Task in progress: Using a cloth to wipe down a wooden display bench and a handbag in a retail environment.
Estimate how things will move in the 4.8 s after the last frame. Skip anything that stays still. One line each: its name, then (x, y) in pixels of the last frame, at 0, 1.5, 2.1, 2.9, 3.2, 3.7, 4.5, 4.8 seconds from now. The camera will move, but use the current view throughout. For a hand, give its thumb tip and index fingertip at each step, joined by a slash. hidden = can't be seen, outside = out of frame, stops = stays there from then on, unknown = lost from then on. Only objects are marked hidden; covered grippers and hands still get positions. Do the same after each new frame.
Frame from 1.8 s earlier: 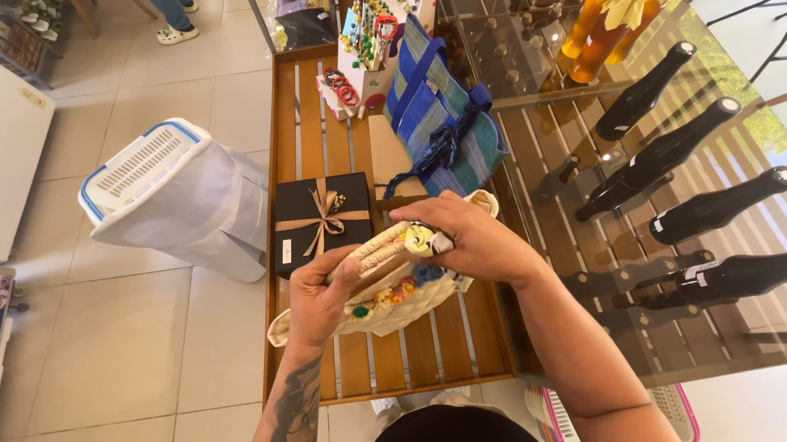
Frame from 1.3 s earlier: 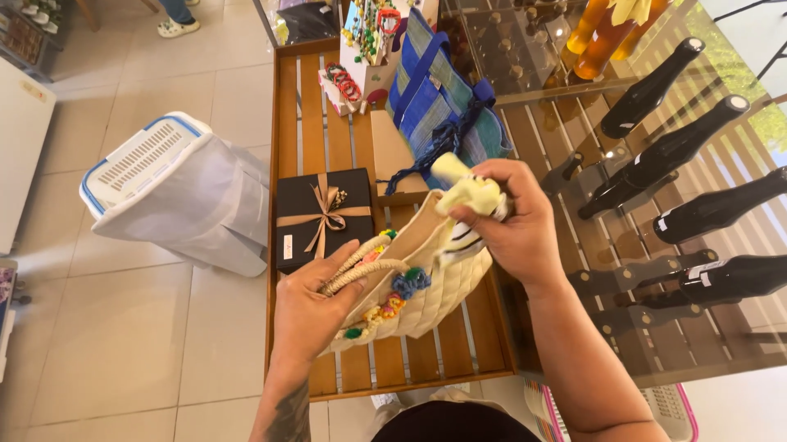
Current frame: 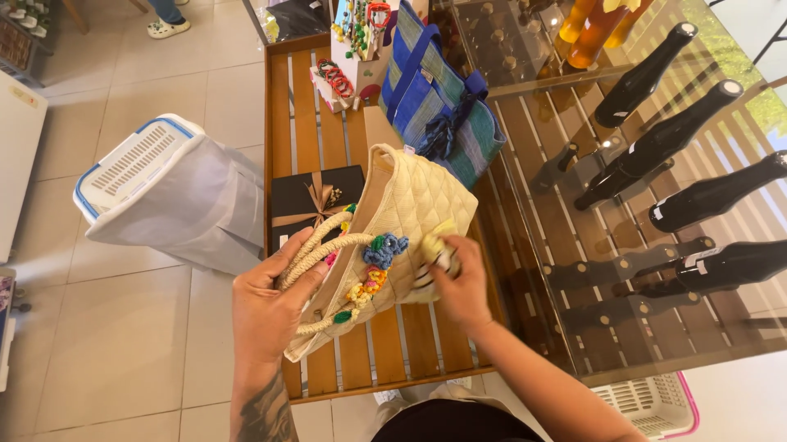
cream quilted handbag with crochet flowers: (387, 239) (397, 316) (431, 301) (464, 278) (458, 288) (452, 298) (445, 273) (450, 279)
yellow and white striped cloth: (438, 252) (410, 277) (465, 286) (482, 267) (478, 277) (466, 277) (468, 274) (472, 281)
left hand: (324, 266)/(312, 231) (386, 302)/(377, 273) (419, 269)/(438, 248) (451, 236)/(473, 218) (436, 242)/(434, 200) (451, 243)/(447, 230) (446, 242)/(454, 233) (452, 251)/(459, 239)
right hand: (433, 262)/(442, 236) (416, 289)/(395, 263) (458, 293)/(461, 266) (470, 271)/(484, 248) (464, 279)/(472, 255) (453, 286)/(458, 257) (459, 280)/(465, 253) (460, 289)/(466, 259)

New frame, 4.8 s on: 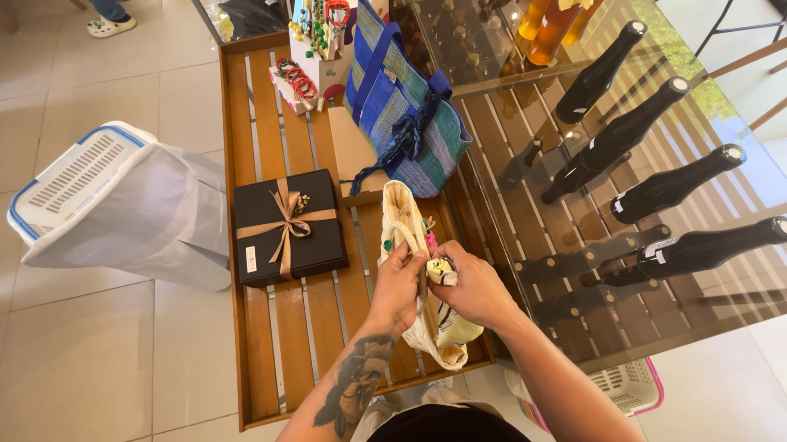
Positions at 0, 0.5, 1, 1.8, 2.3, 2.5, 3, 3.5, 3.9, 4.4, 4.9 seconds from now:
cream quilted handbag with crochet flowers: (422, 277) (425, 283) (420, 287) (418, 287) (418, 286) (418, 287) (415, 287) (416, 289) (416, 292) (414, 293) (413, 300)
yellow and white striped cloth: (443, 277) (449, 279) (415, 259) (431, 194) (420, 228) (411, 229) (419, 266) (415, 292) (443, 301) (419, 230) (418, 235)
left hand: (422, 250)/(429, 237) (412, 262)/(409, 250) (424, 287)/(420, 262) (431, 290)/(430, 274) (428, 291)/(428, 275) (430, 290)/(427, 268) (428, 291)/(425, 276) (366, 250)/(418, 254) (371, 252)/(419, 254) (408, 273)/(424, 261) (427, 300)/(421, 262)
right hand: (432, 287)/(436, 256) (433, 285)/(434, 257) (421, 272)/(406, 241) (430, 211)/(420, 185) (421, 230)/(407, 201) (415, 245)/(402, 222) (427, 262)/(400, 258) (435, 338)/(405, 317) (457, 312)/(430, 288) (433, 245)/(410, 228) (421, 237)/(404, 230)

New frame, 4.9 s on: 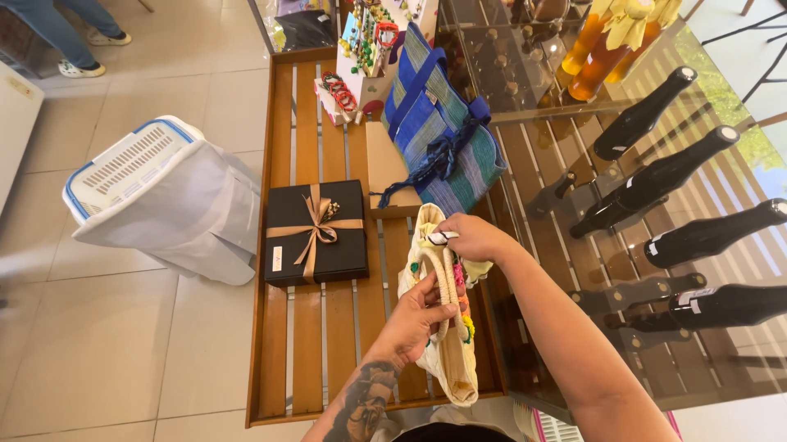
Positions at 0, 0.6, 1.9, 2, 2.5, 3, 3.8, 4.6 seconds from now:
yellow and white striped cloth: (448, 242) (437, 286) (451, 248) (450, 246) (439, 287) (453, 350) (445, 259) (440, 235)
left hand: (455, 306)/(450, 268) (389, 255)/(445, 256) (417, 273)/(453, 278) (418, 273)/(453, 278) (403, 268)/(448, 278) (434, 288)/(450, 283) (454, 310)/(458, 290) (458, 313)/(462, 292)
right hand: (451, 244)/(434, 236) (454, 317)/(430, 292) (457, 253)/(440, 237) (449, 250)/(439, 235) (455, 305)/(431, 283) (475, 381)/(447, 371) (455, 266)/(429, 261) (447, 243)/(435, 227)

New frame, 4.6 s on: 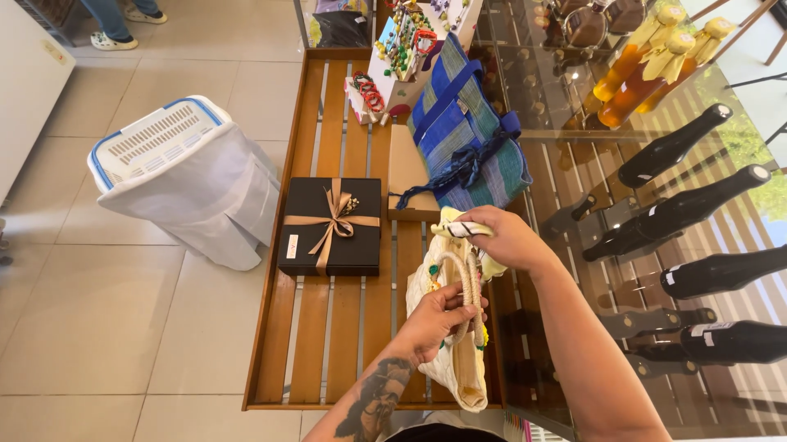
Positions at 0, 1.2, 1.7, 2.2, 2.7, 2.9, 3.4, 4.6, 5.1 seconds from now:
cream quilted handbag with crochet flowers: (449, 309) (457, 305) (456, 307) (451, 312) (457, 303) (453, 296) (451, 272) (480, 282) (480, 282)
yellow and white striped cloth: (465, 231) (478, 293) (488, 244) (475, 268) (481, 259) (458, 257) (451, 226) (361, 237) (366, 299)
left hand: (474, 307)/(478, 288) (435, 285)/(446, 276) (460, 295)/(466, 282) (448, 304)/(453, 288) (394, 298)/(403, 287) (389, 307)/(398, 298) (392, 309)/(398, 301) (330, 261)/(340, 236) (331, 307)/(349, 282)
right hand: (471, 239)/(461, 222) (496, 329)/(477, 305) (498, 266)/(481, 240) (483, 274)/(462, 255) (485, 261)/(488, 233) (447, 268)/(463, 236) (455, 247)/(450, 216) (359, 262)/(355, 239) (365, 315)/(371, 298)

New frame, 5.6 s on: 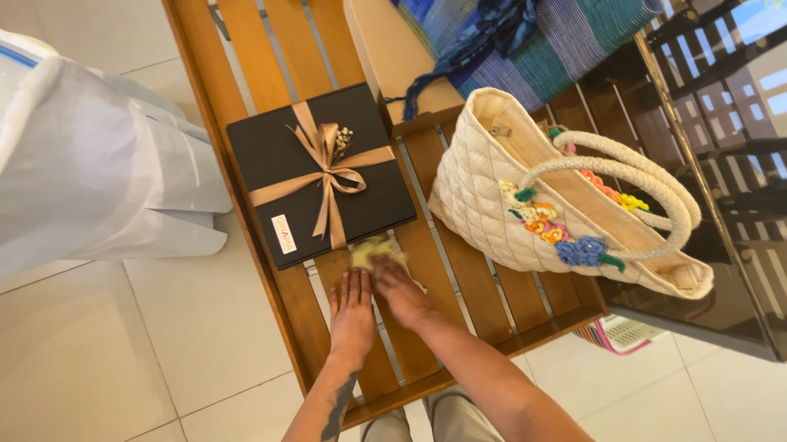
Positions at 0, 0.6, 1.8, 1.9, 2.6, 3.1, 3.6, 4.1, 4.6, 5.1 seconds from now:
yellow and white striped cloth: (375, 258) (439, 294) (400, 258) (401, 254) (439, 245) (423, 288) (437, 266) (487, 300) (397, 301) (360, 269)
left hand: (361, 311)/(361, 269) (415, 337)/(424, 294) (410, 294)/(396, 261) (410, 287)/(393, 255) (422, 262)/(436, 225) (416, 298)/(425, 260) (436, 281)/(430, 254) (494, 338)/(492, 297) (397, 342)/(390, 314) (360, 309)/(350, 279)
right hand: (382, 272)/(387, 249) (453, 325)/(439, 302) (427, 294)/(404, 269) (423, 288)/(402, 264) (441, 293)/(427, 260) (432, 316)/(412, 295) (460, 286)/(441, 274) (511, 332)/(494, 314) (422, 340)/(401, 318) (389, 299)/(358, 276)

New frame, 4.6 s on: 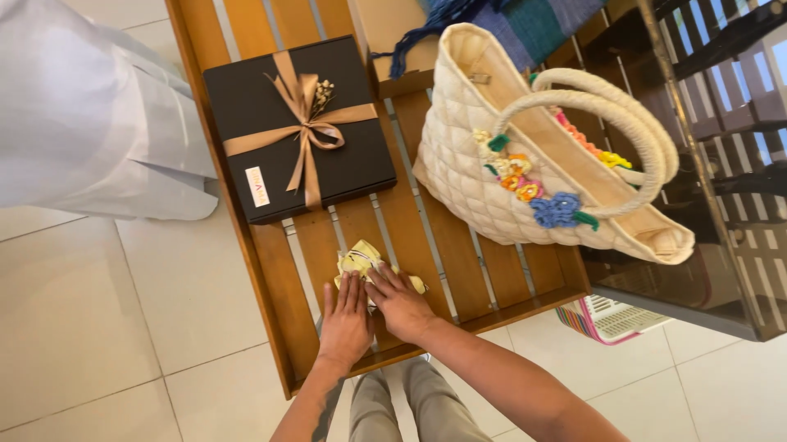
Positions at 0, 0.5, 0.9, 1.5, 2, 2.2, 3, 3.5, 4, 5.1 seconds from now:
yellow and white striped cloth: (366, 268) (330, 231) (323, 277) (327, 324) (342, 253) (360, 286) (396, 287) (347, 289) (310, 262) (314, 322)
left hand: (363, 309)/(358, 280) (327, 272)/(319, 240) (311, 317)/(309, 286) (317, 365)/(312, 355) (349, 296)/(340, 258) (360, 333)/(358, 298) (387, 327)/(396, 299) (336, 315)/(320, 281) (309, 295)/(296, 260) (299, 354)/(295, 316)
right hand: (387, 308)/(369, 285) (358, 264)/(328, 238) (349, 306)/(317, 291) (352, 358)/(328, 354) (375, 281)/(350, 269) (403, 320)/(369, 311) (430, 329)/(410, 311) (366, 316)/(345, 294) (315, 292)/(298, 269) (341, 336)/(305, 324)

